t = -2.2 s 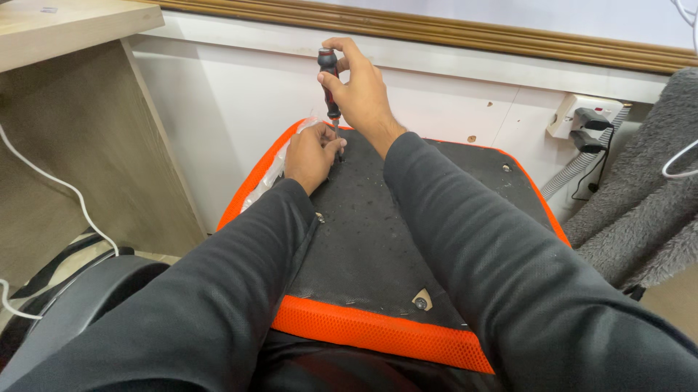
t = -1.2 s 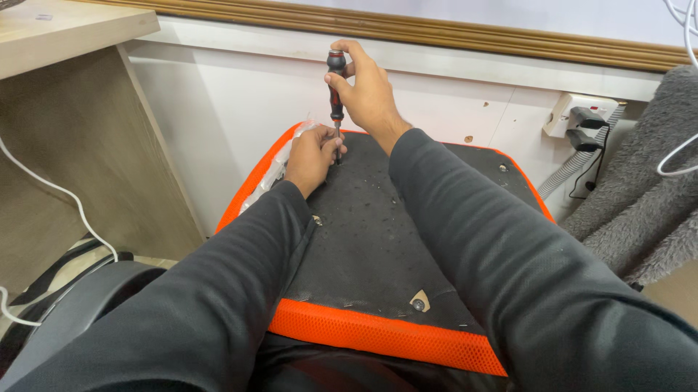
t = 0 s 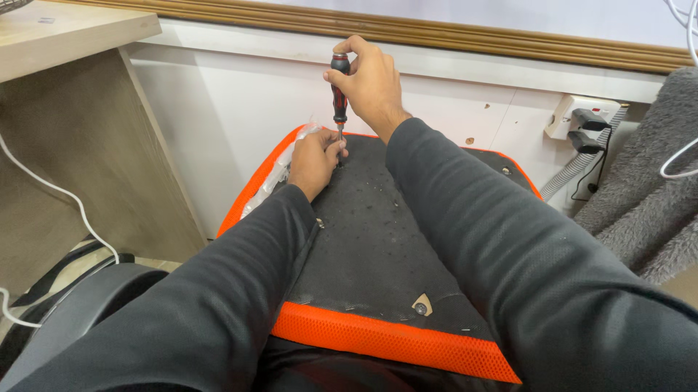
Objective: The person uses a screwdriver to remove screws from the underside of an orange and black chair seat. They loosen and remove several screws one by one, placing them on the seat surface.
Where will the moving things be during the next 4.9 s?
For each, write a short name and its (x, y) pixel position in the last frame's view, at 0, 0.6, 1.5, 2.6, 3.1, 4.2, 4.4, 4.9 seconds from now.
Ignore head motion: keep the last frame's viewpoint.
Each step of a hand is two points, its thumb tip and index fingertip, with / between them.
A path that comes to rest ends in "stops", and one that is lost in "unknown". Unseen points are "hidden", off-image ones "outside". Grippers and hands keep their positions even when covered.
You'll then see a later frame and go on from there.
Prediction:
red and black screwdriver: (340, 105) (339, 106) (446, 144) (446, 156) (459, 146) (446, 135) (448, 135) (447, 127)
left hand: (341, 142)/(343, 144) (342, 144)/(339, 150) (372, 183)/(366, 177) (341, 173)/(335, 171) (365, 181)/(359, 175) (395, 171)/(401, 167) (406, 186)/(406, 170) (411, 186)/(406, 184)
right hand: (326, 76)/(340, 58) (331, 82)/(333, 53) (479, 124)/(496, 120) (486, 143)/(496, 143) (483, 133)/(514, 127) (462, 122)/(479, 110) (463, 120)/(481, 109) (455, 110)/(478, 96)

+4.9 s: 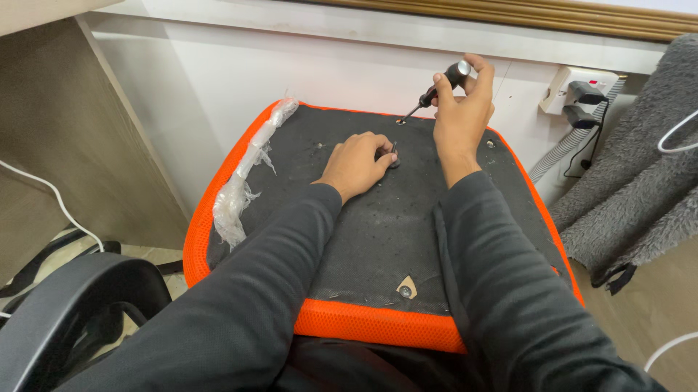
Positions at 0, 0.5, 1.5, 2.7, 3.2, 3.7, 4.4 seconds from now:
red and black screwdriver: (431, 95) (424, 71) (425, 67) (413, 66) (414, 67) stops
left hand: (394, 159)/(389, 158) (392, 158)/(386, 153) (379, 135)/(376, 132) (377, 138)/(375, 136) (378, 139)/(376, 137) (377, 142)/(375, 140) (377, 143)/(376, 143)
right hand: (439, 76)/(463, 60) (426, 40)/(450, 26) (427, 34)/(450, 20) (422, 24)/(427, 12) (414, 26)/(425, 18) (422, 17)/(430, 21) (427, 22)/(433, 17)

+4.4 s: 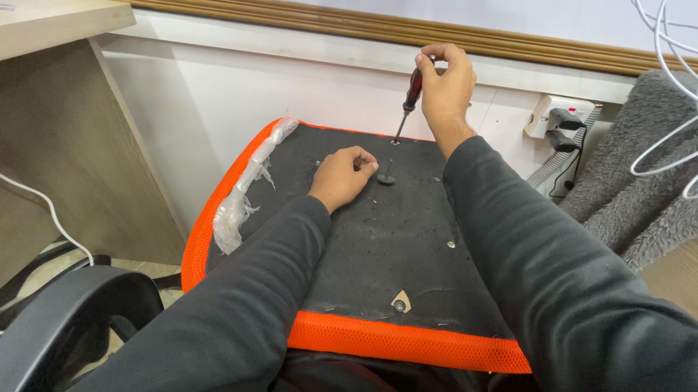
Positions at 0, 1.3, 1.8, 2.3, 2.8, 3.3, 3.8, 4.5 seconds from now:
red and black screwdriver: (412, 97) (424, 101) (425, 103) (421, 103) (423, 103) (435, 105) (463, 131) (439, 156)
left hand: (373, 166)/(372, 166) (374, 167)/(372, 168) (374, 167)/(372, 168) (374, 168)/(372, 170) (384, 160)/(374, 143) (391, 151)/(387, 119) (397, 147)/(400, 125) (392, 144)/(396, 139)
right hand: (420, 57)/(425, 53) (445, 63)/(451, 50) (447, 66)/(457, 55) (438, 68)/(441, 60) (445, 69)/(447, 57) (452, 80)/(457, 64) (500, 120)/(512, 114) (457, 170)/(473, 146)

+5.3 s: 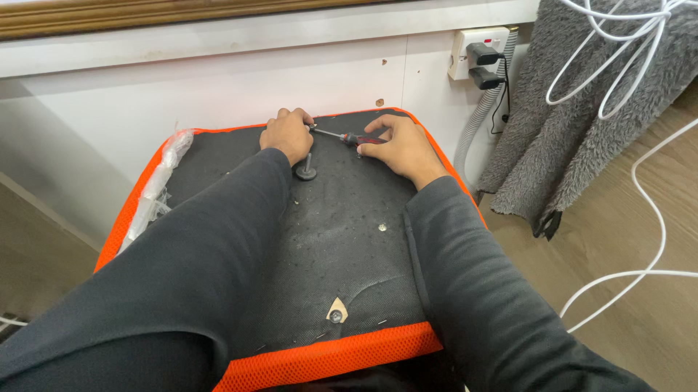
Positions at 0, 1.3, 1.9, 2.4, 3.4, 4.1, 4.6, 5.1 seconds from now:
right hand: (364, 150)/(373, 133) (353, 140)/(362, 136) (353, 139)/(364, 139) (352, 139)/(363, 140) (351, 141)/(364, 142) (350, 146)/(365, 139) stops

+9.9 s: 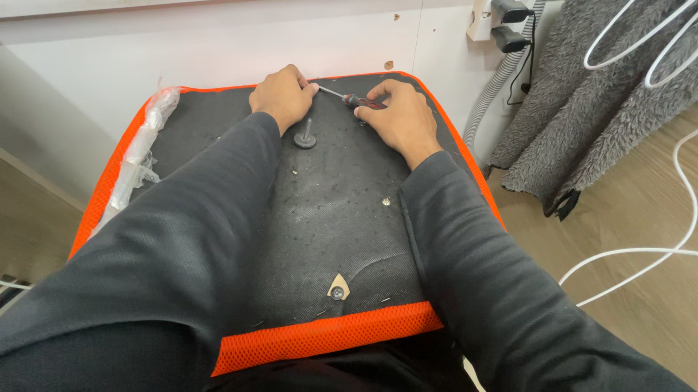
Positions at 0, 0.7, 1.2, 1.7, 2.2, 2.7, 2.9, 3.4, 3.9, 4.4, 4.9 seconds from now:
left hand: (312, 89)/(301, 90) (309, 91)/(306, 89) (316, 98)/(308, 86) (295, 69)/(291, 64) (306, 89)/(307, 88) (310, 92)/(309, 91) (315, 92)/(306, 89) (316, 93)/(311, 85) (314, 93)/(311, 89) (315, 92)/(303, 92) (315, 92)/(305, 84)

